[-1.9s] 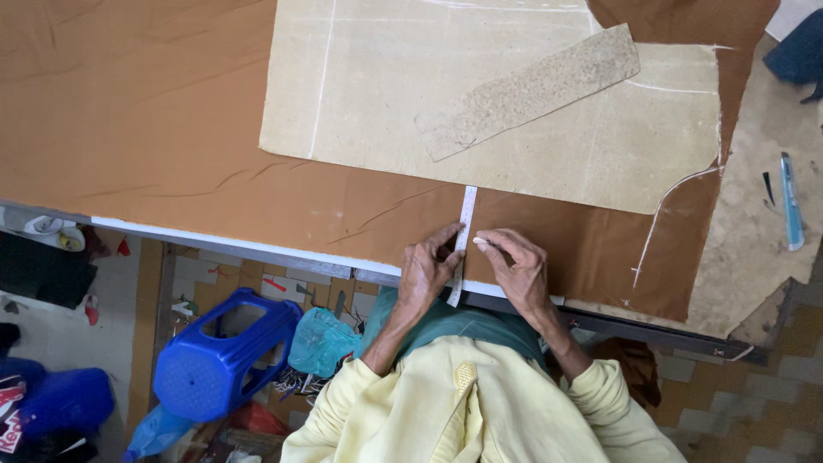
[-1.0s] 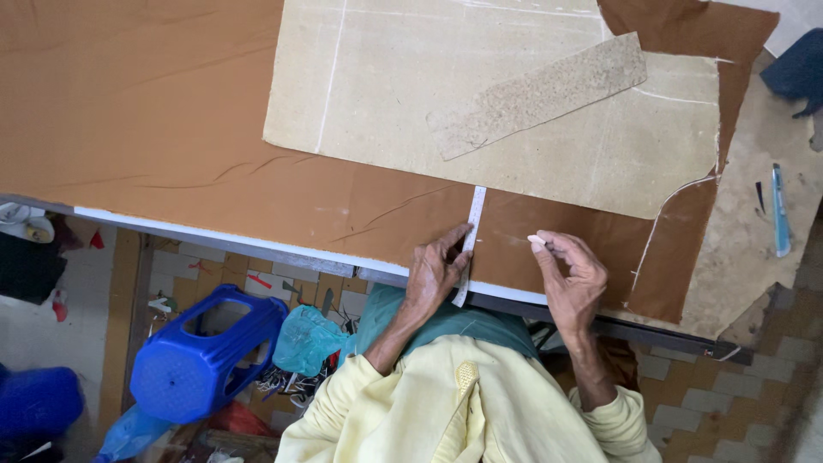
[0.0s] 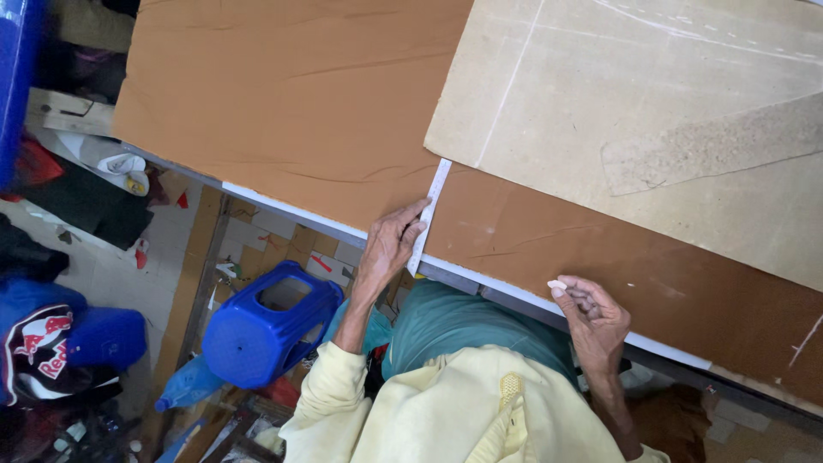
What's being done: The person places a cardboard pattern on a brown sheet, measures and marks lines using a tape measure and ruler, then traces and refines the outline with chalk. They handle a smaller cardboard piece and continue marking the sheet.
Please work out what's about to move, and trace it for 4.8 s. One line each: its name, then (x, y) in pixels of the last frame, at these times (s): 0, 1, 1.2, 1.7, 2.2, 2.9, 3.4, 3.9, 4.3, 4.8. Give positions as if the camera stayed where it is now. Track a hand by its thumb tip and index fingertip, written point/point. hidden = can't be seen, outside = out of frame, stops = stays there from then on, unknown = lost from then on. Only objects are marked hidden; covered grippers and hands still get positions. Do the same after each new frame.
white and yellow tape measure: (427, 216) (419, 208) (420, 208) (421, 210) (421, 210) (419, 208) (422, 209) (421, 210) (427, 209) (507, 269)
small white chalk piece: (557, 284) (458, 186) (455, 183) (447, 187) (436, 210) (438, 208) (427, 207) (451, 206) (507, 290) (528, 304)
left hand: (424, 223)/(425, 199) (415, 219)/(419, 190) (415, 221)/(421, 190) (417, 224)/(424, 191) (416, 223)/(424, 190) (415, 223)/(422, 190) (417, 223)/(424, 191) (419, 223)/(424, 191) (422, 226)/(418, 189) (496, 294)/(502, 284)
right hand: (557, 292)/(563, 277) (463, 188)/(454, 155) (456, 181)/(453, 165) (448, 187)/(451, 178) (438, 215)/(440, 206) (440, 215)/(442, 203) (431, 214)/(430, 200) (456, 218)/(453, 206) (523, 282)/(509, 283) (538, 316)/(524, 307)

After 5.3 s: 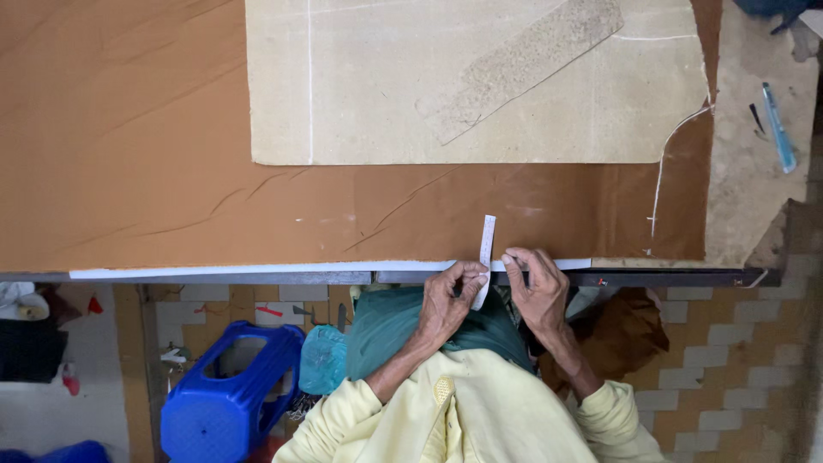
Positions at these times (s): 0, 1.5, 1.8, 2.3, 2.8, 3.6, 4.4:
white and yellow tape measure: (485, 260) (485, 255) (428, 251) (182, 298) (96, 274) (77, 272) (151, 252)
small white chalk piece: (507, 258) hidden (502, 236) (396, 262) (258, 291) (135, 239) (160, 270)
left hand: (482, 279)/(481, 270) (482, 276)/(474, 269) (425, 271)/(423, 262) (183, 313)/(188, 309) (95, 293)/(107, 287) (80, 294)/(93, 288) (151, 272)/(145, 255)
right hand: (506, 258)/(511, 251) (500, 245)/(492, 230) (497, 234)/(491, 224) (389, 263)/(392, 256) (252, 293)/(254, 285) (139, 253)/(134, 256) (159, 276)/(156, 271)

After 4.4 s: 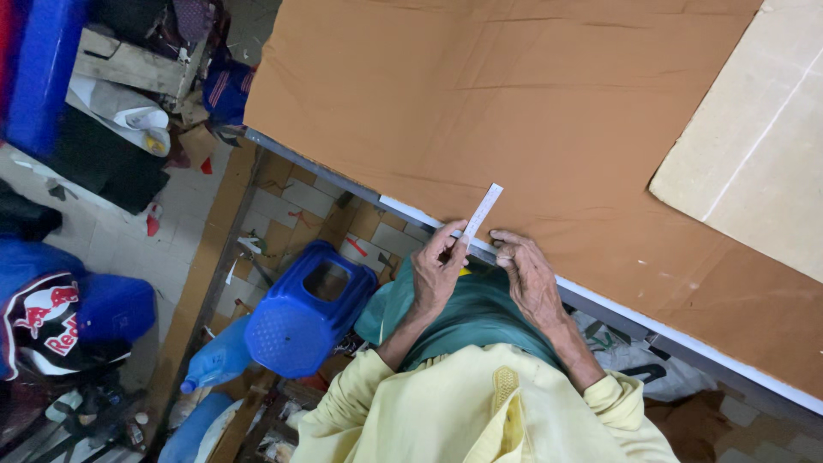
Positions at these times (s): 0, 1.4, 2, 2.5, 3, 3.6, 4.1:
white and yellow tape measure: (473, 224) (471, 228) (472, 223) (475, 221) (466, 231) (459, 225) (355, 183)
small white chalk piece: (504, 255) (504, 254) (488, 188) (487, 185) (555, 226) (551, 277) (472, 268)
left hand: (465, 241)/(463, 222) (460, 248)/(468, 219) (461, 250)/(468, 220) (462, 249)/(470, 221) (456, 249)/(464, 223) (448, 240)/(451, 217) (343, 205)/(344, 197)
right hand: (498, 258)/(502, 254) (500, 255)/(503, 251) (495, 199)/(492, 188) (494, 203)/(488, 185) (560, 237)/(560, 227) (552, 282)/(556, 270) (475, 275)/(479, 265)

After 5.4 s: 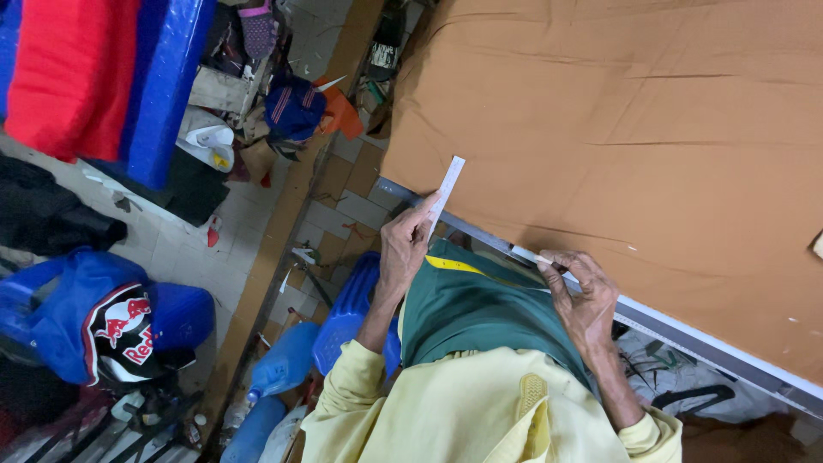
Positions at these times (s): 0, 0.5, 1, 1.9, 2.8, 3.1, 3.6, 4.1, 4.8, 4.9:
white and yellow tape measure: (441, 198) (435, 205) (434, 207) (437, 204) (541, 279) (668, 341) outside outside outside hidden
small white chalk piece: (543, 260) (531, 255) (522, 241) (454, 167) hidden hidden hidden hidden hidden hidden
left hand: (430, 219)/(436, 193) (422, 227)/(431, 197) (423, 226)/(434, 195) (420, 240)/(438, 193) (530, 303)/(548, 271) (669, 381)/(684, 364) (794, 435)/(801, 419) outside outside outside
right hand: (543, 265)/(547, 254) (532, 261)/(536, 250) (522, 246)/(523, 236) (461, 181)/(454, 167) (602, 338)/(589, 328) (674, 397)/(656, 377) outside outside outside outside

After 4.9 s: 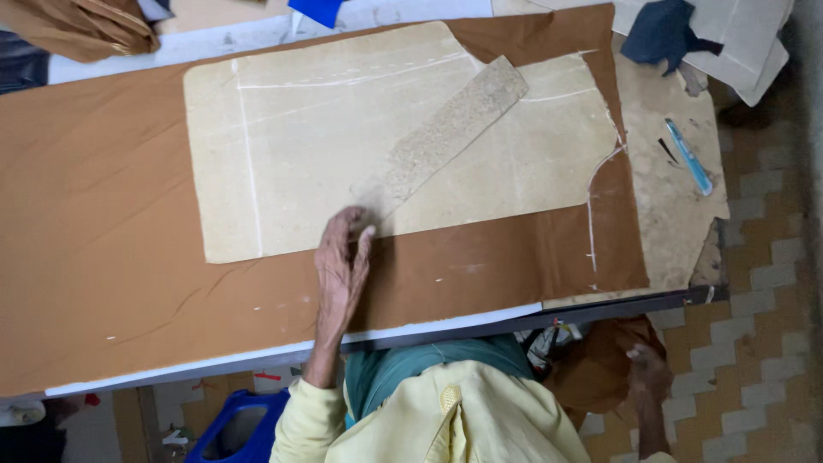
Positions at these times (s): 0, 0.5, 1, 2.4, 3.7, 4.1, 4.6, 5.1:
small white chalk piece: hidden (737, 304) (638, 254) (611, 309) hidden hidden (605, 262) (606, 265)
small speckled cardboard strip: (444, 139) (427, 133) (527, 72) (491, 299) (521, 262) (494, 235) (489, 242) (490, 243)
left hand: (369, 230)/(357, 210) (383, 188)/(365, 156) (521, 128)/(507, 107) (428, 318)/(411, 304) (479, 316)/(451, 284) (406, 245)/(405, 232) (413, 284)/(417, 246) (412, 283)/(419, 249)
right hand: (634, 333)/(630, 331) (732, 298)/(733, 292) (637, 256)/(636, 251) (582, 296)/(590, 303) (586, 267)/(577, 270) (573, 248)/(567, 258) (581, 251)/(584, 243) (579, 254)/(585, 243)

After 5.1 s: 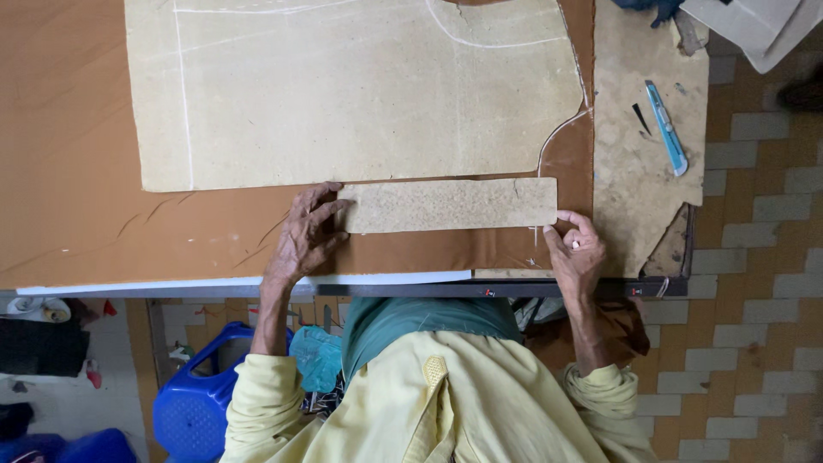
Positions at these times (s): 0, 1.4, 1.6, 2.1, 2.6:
small white chalk piece: (575, 244) (396, 235) (358, 233) (361, 232) (441, 233)
left hand: (343, 238)/(349, 204) (368, 210)/(396, 200) (377, 206)/(400, 197) (377, 211)/(400, 199) (426, 225)/(447, 213)
right hand: (546, 229)/(555, 217) (407, 238)/(401, 228) (370, 236)/(360, 229) (381, 242)/(366, 231) (458, 238)/(449, 229)

